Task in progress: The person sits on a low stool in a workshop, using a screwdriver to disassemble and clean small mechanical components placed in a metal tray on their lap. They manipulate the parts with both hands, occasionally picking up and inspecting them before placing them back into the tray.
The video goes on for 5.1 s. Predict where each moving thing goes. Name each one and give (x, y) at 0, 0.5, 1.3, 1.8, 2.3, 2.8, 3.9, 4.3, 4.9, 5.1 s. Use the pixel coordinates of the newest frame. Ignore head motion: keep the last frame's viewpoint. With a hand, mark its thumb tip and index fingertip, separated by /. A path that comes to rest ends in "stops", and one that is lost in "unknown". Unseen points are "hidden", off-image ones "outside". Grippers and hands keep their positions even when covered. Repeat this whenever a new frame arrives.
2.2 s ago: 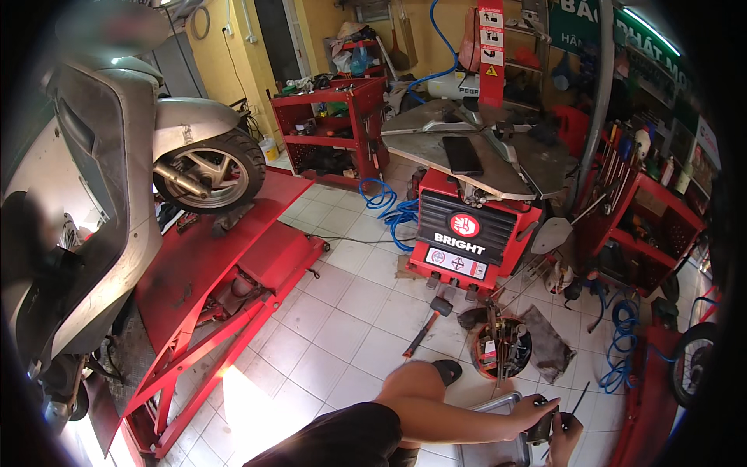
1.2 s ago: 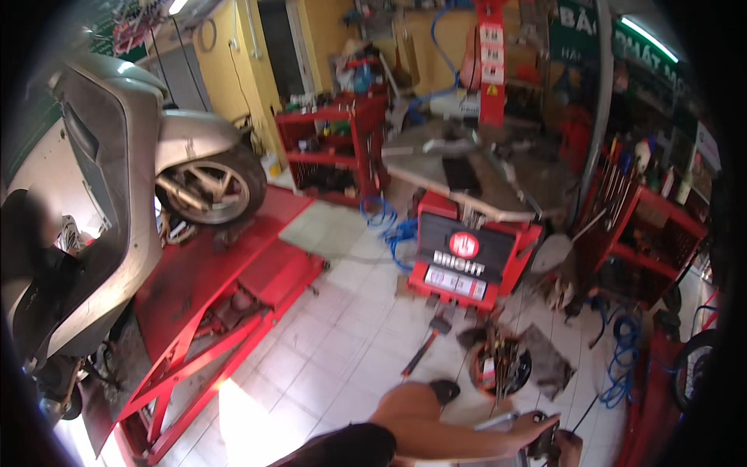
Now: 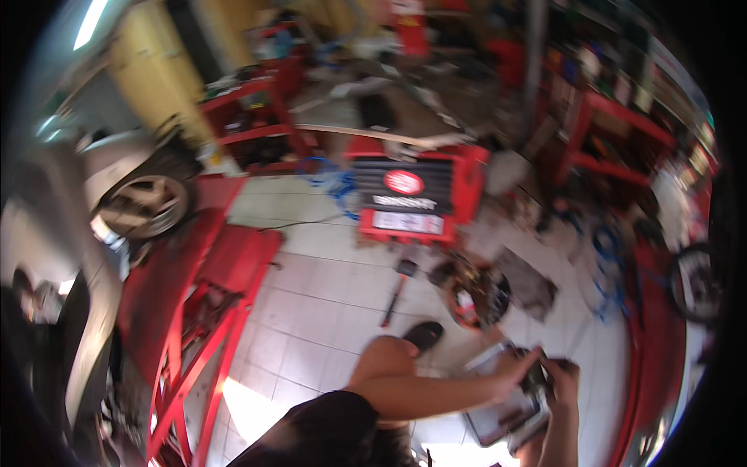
dark cylindrical starter motor: (535, 376) (521, 377) (521, 375) (523, 374) (518, 355) stops
long black screwdriver: (564, 355) (559, 358) (559, 359) (565, 358) (549, 368) (540, 377) (542, 370) stops
left hand: (535, 343)/(528, 351) (530, 343)/(524, 350) (527, 343)/(523, 351) (526, 341)/(527, 349) (521, 319)/(519, 322) (523, 320)/(518, 323) (519, 320)/(518, 322) (523, 321)/(520, 321) stops
right hand: (541, 360)/(545, 349) (534, 365)/(532, 365) (536, 367)/(533, 366) (554, 362)/(544, 362) (554, 383)/(547, 381) (545, 390)/(540, 389) (548, 381)/(541, 376) (539, 384)/(550, 370) (545, 385)/(550, 370) (545, 380)/(554, 367)

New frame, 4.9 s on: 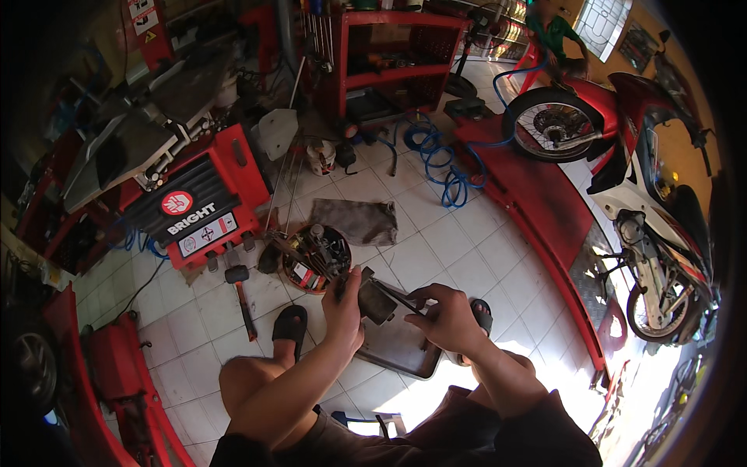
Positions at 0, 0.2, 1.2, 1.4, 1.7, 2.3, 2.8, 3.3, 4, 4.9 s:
dark cylindrical starter motor: (373, 299) (373, 298) (387, 295) (399, 291) (391, 284) (364, 291) (367, 297) (370, 299) (368, 302) (390, 285)
long black screwdriver: (411, 307) (410, 303) (420, 300) (426, 296) (415, 291) (410, 298) (406, 303) (408, 305) (406, 307) (410, 289)
left hand: (352, 270)/(354, 271) (354, 272)/(354, 270) (385, 272)/(371, 274) (401, 273)/(375, 270) (391, 268)/(368, 265) (359, 261)/(349, 260) (356, 263)/(351, 261) (354, 263)/(353, 265) (353, 267)/(351, 267) (388, 263)/(364, 260)
right hand: (415, 316)/(411, 299) (412, 311)/(414, 293) (425, 297)/(418, 290) (422, 296)/(420, 284) (416, 298)/(413, 280) (416, 306)/(410, 293) (409, 310)/(401, 295) (407, 316)/(408, 296) (408, 317)/(409, 299) (404, 289)/(402, 272)

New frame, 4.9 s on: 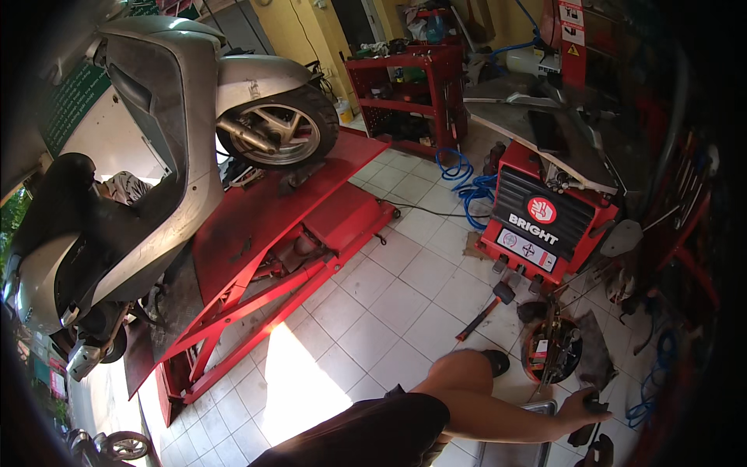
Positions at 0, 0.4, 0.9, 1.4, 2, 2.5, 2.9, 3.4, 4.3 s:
dark cylindrical starter motor: (586, 424) (588, 420) (597, 398) (596, 397) (591, 402) (592, 409) (591, 411) (590, 412) (588, 417)
left hand: (607, 412)/(594, 393) (605, 412)/(598, 391) (616, 390)/(609, 369) (621, 370)/(616, 361) (617, 372)/(610, 369) (616, 380)/(610, 377) (617, 382)/(610, 380) (615, 385)/(608, 381) (614, 390)/(605, 390)
right hand: (596, 436)/(603, 426) (590, 448)/(598, 438) (575, 463)/(590, 449) (584, 449)/(592, 437) (585, 448)/(598, 439) (590, 448)/(600, 438) (592, 448)/(602, 437) (586, 445)/(600, 435) (581, 447)/(592, 437)

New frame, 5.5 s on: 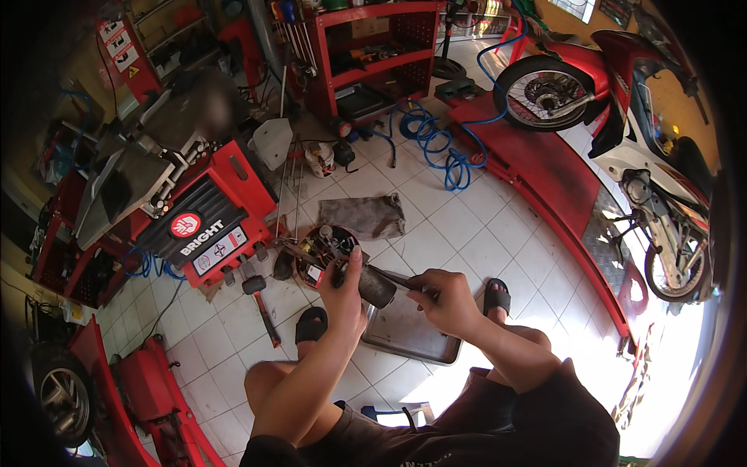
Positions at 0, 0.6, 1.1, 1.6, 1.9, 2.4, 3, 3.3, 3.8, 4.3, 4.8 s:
dark cylindrical starter motor: (373, 286) (372, 288) (369, 283) (356, 275) (355, 279) (359, 276) (360, 280) (351, 275) (354, 277) (352, 278) (306, 269)
long black screwdriver: (410, 286) (406, 301) (405, 294) (403, 283) (401, 293) (406, 280) (401, 295) (393, 284) (397, 277) (394, 285) (410, 279)
left hand: (353, 251)/(353, 254) (367, 262)/(354, 258) (363, 257)/(347, 253) (328, 244)/(332, 244) (329, 244)/(335, 243) (335, 241)/(338, 243) (335, 246)/(338, 243) (325, 240)/(328, 237) (327, 247)/(327, 241) (327, 247)/(327, 238) (272, 241)/(288, 239)
right hand: (413, 293)/(411, 283) (409, 298)/(401, 305) (407, 303)/(404, 298) (421, 293)/(410, 285) (413, 304)/(402, 299) (419, 292)/(412, 284) (410, 304)/(404, 310) (406, 292)/(399, 291) (419, 298)/(405, 275) (408, 298)/(396, 292) (409, 294)/(421, 290)

